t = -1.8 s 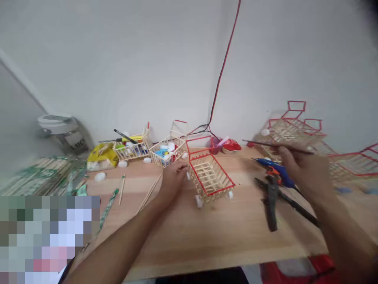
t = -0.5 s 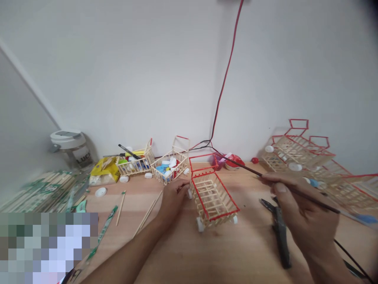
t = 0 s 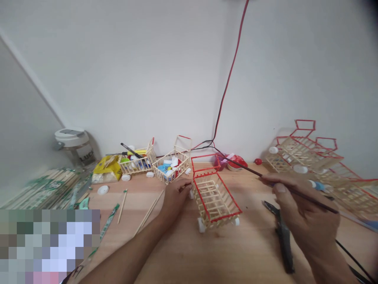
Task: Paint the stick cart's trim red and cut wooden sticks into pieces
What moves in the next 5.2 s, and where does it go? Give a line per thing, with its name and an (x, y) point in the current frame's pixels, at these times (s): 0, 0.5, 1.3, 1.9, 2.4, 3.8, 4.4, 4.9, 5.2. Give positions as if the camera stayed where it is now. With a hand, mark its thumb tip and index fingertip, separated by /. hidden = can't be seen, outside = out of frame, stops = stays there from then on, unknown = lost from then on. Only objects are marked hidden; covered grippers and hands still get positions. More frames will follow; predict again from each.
thin dark paintbrush: (279, 184) (278, 184) (279, 186) (285, 194) (289, 200) (257, 207) (275, 201) (282, 199) (289, 201)
right hand: (275, 186)/(266, 182) (272, 185)/(263, 180) (277, 188)/(266, 183) (280, 197)/(270, 191) (283, 201)/(272, 196) (255, 209)/(246, 204) (271, 200)/(261, 192) (279, 197)/(268, 190) (284, 199)/(273, 191)

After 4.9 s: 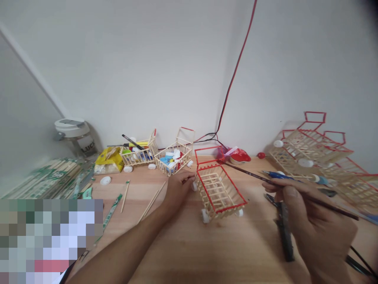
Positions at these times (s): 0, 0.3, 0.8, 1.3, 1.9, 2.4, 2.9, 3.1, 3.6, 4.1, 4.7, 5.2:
thin dark paintbrush: (289, 190) (297, 192) (300, 188) (275, 190) (261, 182) (261, 168) (264, 167) (262, 165) (277, 163) (265, 166) (279, 163) (286, 164)
right hand: (286, 188)/(275, 181) (291, 190)/(280, 182) (299, 189)/(286, 181) (271, 190)/(259, 183) (259, 180)/(248, 178) (264, 167)/(251, 162) (266, 165)/(254, 165) (264, 164)/(253, 163) (279, 161)/(267, 158) (268, 163)/(256, 160) (282, 162)/(270, 158) (290, 163)/(276, 161)

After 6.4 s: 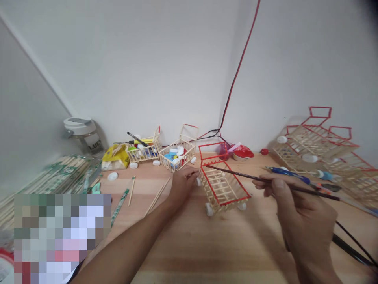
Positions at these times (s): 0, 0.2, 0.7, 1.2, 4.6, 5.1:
thin dark paintbrush: (272, 182) (265, 179) (269, 178) (260, 181) hidden hidden
right hand: (275, 181)/(265, 182) (268, 179)/(259, 178) (268, 178)/(260, 181) (260, 181)/(253, 186) unknown

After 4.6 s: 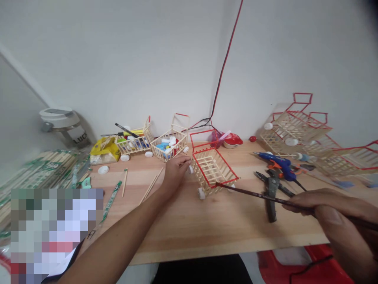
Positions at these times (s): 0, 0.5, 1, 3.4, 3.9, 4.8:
thin dark paintbrush: hidden hidden (302, 155) (343, 145) (286, 129) (233, 122)
left hand: (191, 161)/(195, 161) (191, 161)/(195, 161) (191, 161)/(196, 161) (183, 159)/(186, 158) (182, 150)/(182, 149) (187, 159)/(191, 158)

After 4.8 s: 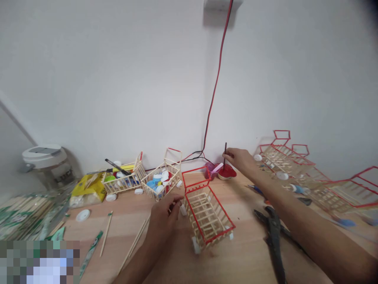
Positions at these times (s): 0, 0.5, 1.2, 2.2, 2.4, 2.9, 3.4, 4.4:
stick cart with red trim: (208, 213) (208, 213) (208, 213) (206, 216) (208, 221) (228, 219) (237, 208) (258, 213)
left hand: (180, 203)/(184, 200) (177, 202)/(183, 200) (180, 205)/(185, 198) (187, 209)/(190, 199) (186, 212)/(191, 203) (203, 208)/(201, 200) (210, 199)/(205, 192) (218, 207)/(215, 192)
right hand: (224, 155)/(225, 157) (214, 161)/(213, 161) (237, 169)/(234, 170) (226, 242)/(221, 230) (229, 246)/(222, 238) (254, 241)/(247, 233) (259, 234)/(254, 218) (260, 236)/(279, 205)

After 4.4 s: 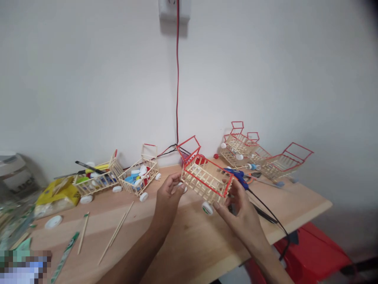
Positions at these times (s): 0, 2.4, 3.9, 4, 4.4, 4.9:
stick cart with red trim: (206, 178) (258, 143) (253, 148) (253, 148) hidden hidden
left hand: (185, 185)/(184, 175) (184, 191)/(181, 181) (178, 214)/(184, 208) (172, 218)/(178, 212) (103, 207)/(115, 197) (84, 195)/(95, 183)
right hand: (216, 200)/(230, 176) (257, 152)/(266, 150) unknown

